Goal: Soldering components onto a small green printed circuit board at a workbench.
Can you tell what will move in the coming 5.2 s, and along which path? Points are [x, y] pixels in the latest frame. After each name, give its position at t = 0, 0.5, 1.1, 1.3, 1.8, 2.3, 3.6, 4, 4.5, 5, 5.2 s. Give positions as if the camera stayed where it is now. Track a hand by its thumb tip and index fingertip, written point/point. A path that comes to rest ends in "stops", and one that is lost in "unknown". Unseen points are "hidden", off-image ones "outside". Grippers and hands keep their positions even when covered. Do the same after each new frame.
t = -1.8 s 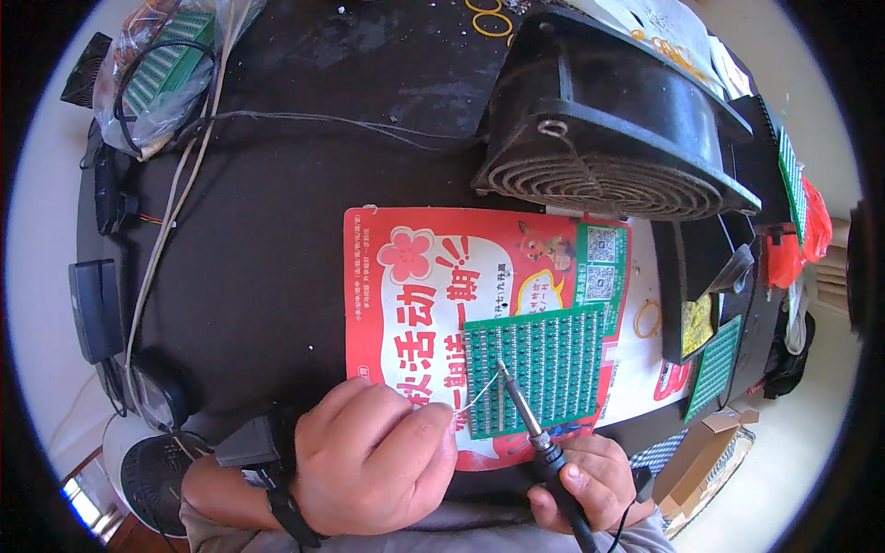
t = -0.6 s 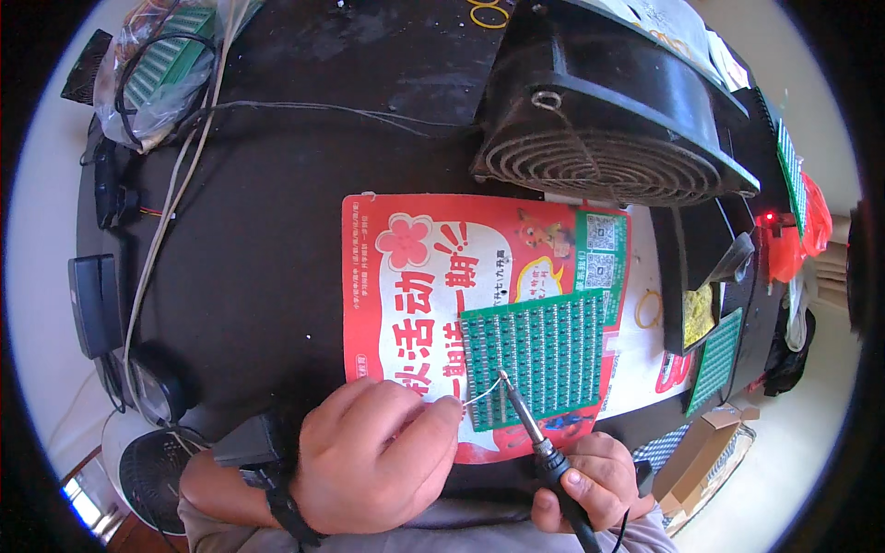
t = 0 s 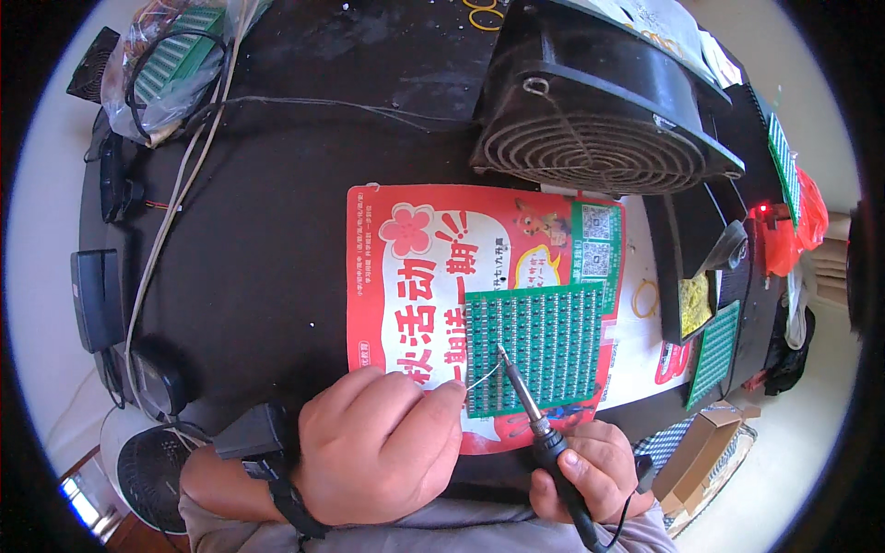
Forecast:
soldering iron with black handle: [545, 437] [549, 443] [551, 439] [552, 446] [550, 449] [549, 443] [548, 456] stops
thin silver solder wire: [480, 380] [481, 381] [479, 388] [479, 389] [477, 392] [478, 393] stops
left hand: [437, 403]/[452, 395] [438, 406]/[453, 399] [450, 411]/[455, 411] [447, 413]/[450, 415] [444, 417]/[449, 414] [449, 417]/[453, 410] stops
right hand: [533, 468]/[564, 456] [539, 474]/[571, 460] [540, 473]/[572, 457] [546, 476]/[576, 463] [548, 481]/[576, 469] [547, 477]/[575, 464] [541, 485]/[568, 473] [536, 486]/[568, 477] [534, 492]/[567, 480] [542, 491]/[571, 478] [537, 490]/[563, 477]

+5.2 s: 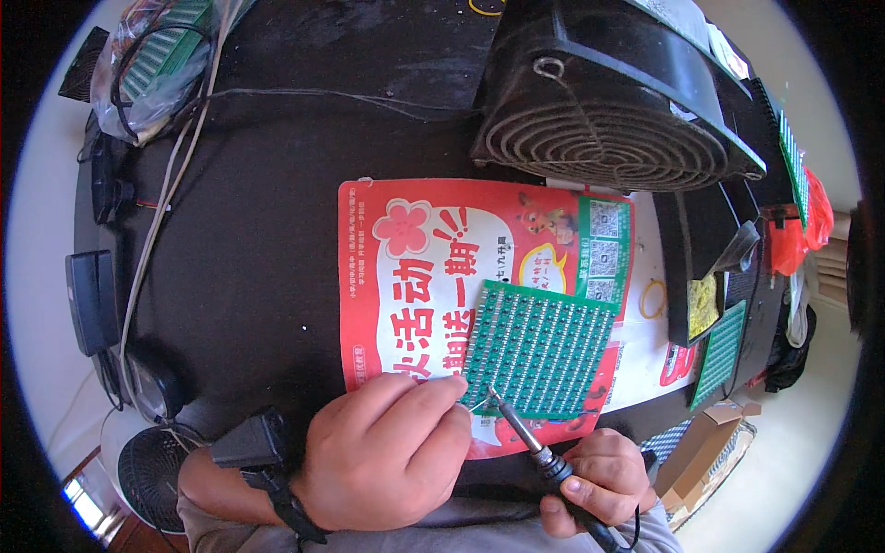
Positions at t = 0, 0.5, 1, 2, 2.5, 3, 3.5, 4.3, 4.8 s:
soldering iron with black handle: [549, 463] [549, 472] [549, 475] [550, 467] [550, 463] [552, 471] [561, 482] [552, 478] [552, 474]
thin silver solder wire: [478, 402] [479, 406] [478, 407] [481, 397] [479, 401] [481, 411] [492, 416] [480, 413] [479, 413]
green printed circuit board: [538, 351] [538, 351] [538, 351] [538, 351] [538, 351] [539, 354] [557, 358] [541, 352] [541, 352]
left hand: [450, 426]/[458, 412] [449, 427]/[457, 413] [450, 424]/[458, 411] [441, 419]/[460, 413] [441, 418]/[454, 416] [443, 427]/[459, 423] [464, 429]/[477, 423] [452, 426]/[465, 417] [450, 426]/[461, 419]
right hand: [538, 493]/[565, 482] [533, 497]/[564, 489] [535, 500]/[566, 488] [535, 494]/[567, 484] [535, 495]/[569, 482] [536, 503]/[566, 494] [545, 514]/[580, 506] [529, 500]/[556, 493] [538, 506]/[570, 496]

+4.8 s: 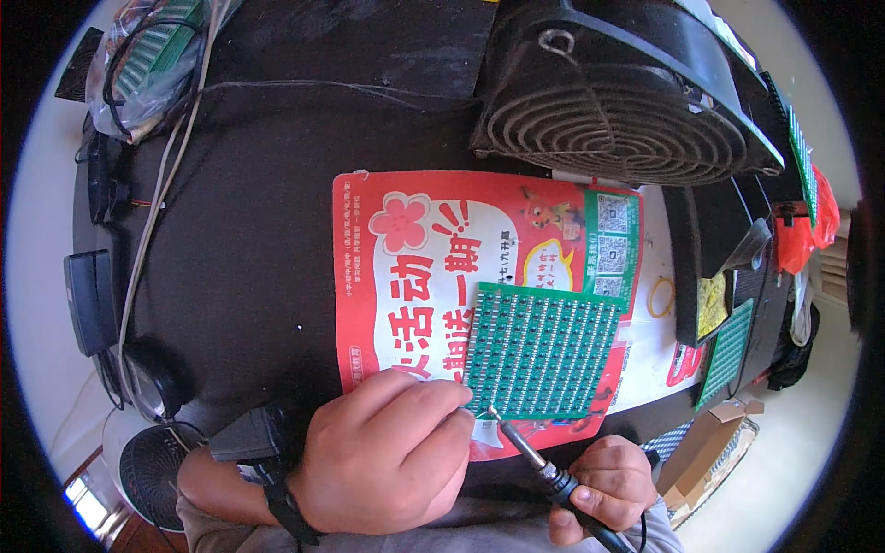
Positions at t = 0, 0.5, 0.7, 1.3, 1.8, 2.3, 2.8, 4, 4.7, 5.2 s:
soldering iron with black handle: [555, 478] [558, 482] [557, 481] [563, 486] [571, 478] [584, 479] [789, 361] hidden hidden hidden
thin silver solder wire: [480, 415] [483, 418] [479, 418] [480, 421] [484, 420] [477, 420] [488, 417] [432, 321] hidden hidden
left hand: [450, 428]/[461, 421] [452, 428]/[463, 422] [447, 427]/[461, 421] [451, 426]/[462, 421] [454, 430]/[468, 420] [451, 427]/[459, 424] [463, 424]/[465, 410] [422, 325]/[427, 314] [439, 310]/[442, 308] [435, 315]/[441, 312]
right hand: [538, 510]/[571, 501] [530, 507]/[560, 500] [544, 512]/[579, 495] [553, 518]/[588, 491] [572, 509]/[600, 478] [596, 515]/[619, 479] [763, 422]/[787, 395] unknown

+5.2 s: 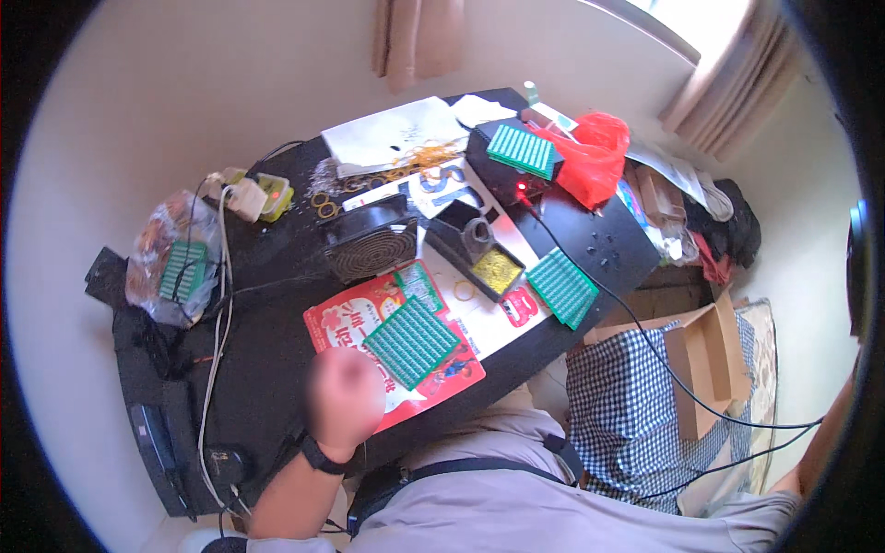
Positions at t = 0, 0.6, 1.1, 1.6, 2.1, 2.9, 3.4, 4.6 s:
soldering iron with black handle: [822, 225] outside [663, 74] [614, 221] [556, 329] [456, 369] [442, 366] [439, 358]
thin silver solder wire: hidden [385, 349] [257, 365] [178, 379] [368, 356] [373, 369] [372, 367] [379, 365]
left hand: [373, 364]/[376, 361] [378, 362]/[381, 359] [240, 380]/[246, 375] [170, 404]/[180, 396] [353, 370]/[352, 365] [359, 385]/[353, 375] [364, 384]/[356, 373] [370, 386]/[363, 372]

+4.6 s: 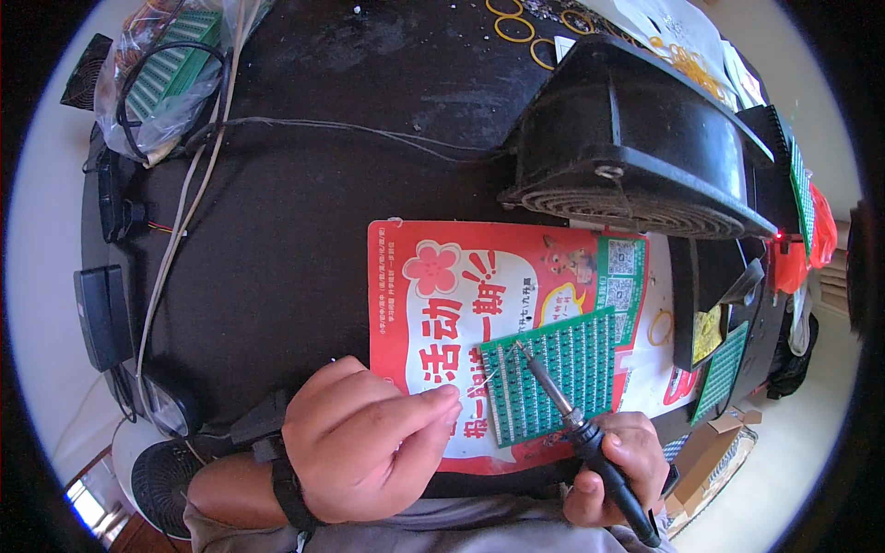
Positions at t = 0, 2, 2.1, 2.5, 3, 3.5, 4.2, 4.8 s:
soldering iron with black handle: [582, 433] [568, 441] [568, 440] [566, 435] [563, 436] [559, 440] [551, 442] [554, 446]
left hand: [441, 409]/[446, 398] [425, 412]/[427, 404] [426, 413]/[428, 405] [434, 411]/[438, 408] [441, 407]/[448, 402] [448, 408]/[454, 400] [452, 410]/[457, 406] [451, 410]/[461, 402]
right hand: [573, 478]/[615, 431] [554, 485]/[598, 440] [552, 484]/[596, 440] [560, 481]/[596, 437] [550, 482]/[592, 437] [546, 479]/[586, 445] [540, 479]/[573, 455] [537, 481]/[578, 456]

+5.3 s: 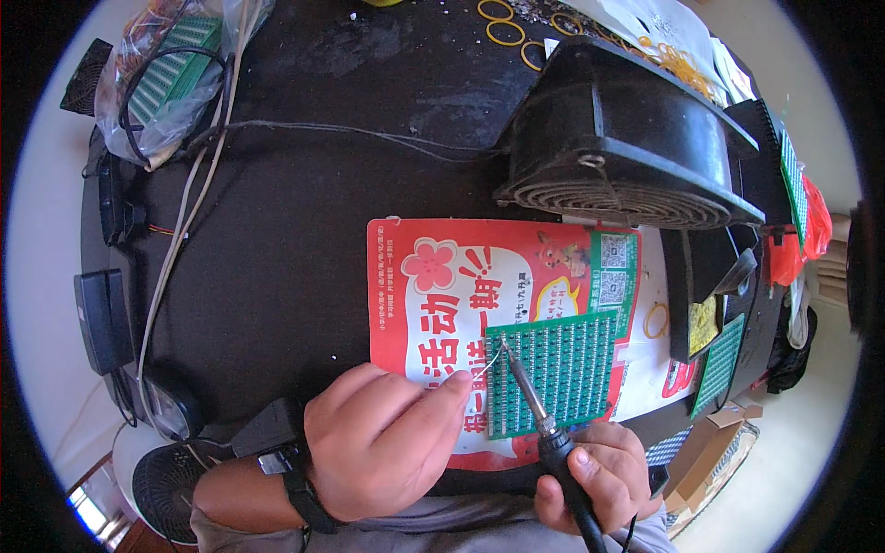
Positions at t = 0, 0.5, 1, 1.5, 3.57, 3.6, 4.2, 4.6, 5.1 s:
soldering iron with black handle: [553, 442] [551, 448] [548, 447] [551, 447] [543, 466] [543, 466] [544, 465] [540, 462] [544, 470]
thin silver solder wire: [484, 369] [478, 384] [468, 389] [473, 388] [477, 410] [477, 410] [480, 405] [482, 406] [488, 403]
left hand: [452, 401]/[466, 381] [446, 406]/[452, 393] [430, 407]/[430, 399] [437, 410]/[445, 403] [440, 427]/[448, 423] [440, 428]/[449, 424] [444, 427]/[455, 425] stops
right hand: [536, 475]/[576, 449] [531, 477]/[574, 457] [543, 477]/[579, 460] [539, 479]/[576, 461] [528, 500]/[563, 491] [529, 500]/[564, 490] [534, 497]/[566, 489] [522, 495]/[557, 484] [525, 497]/[559, 488]

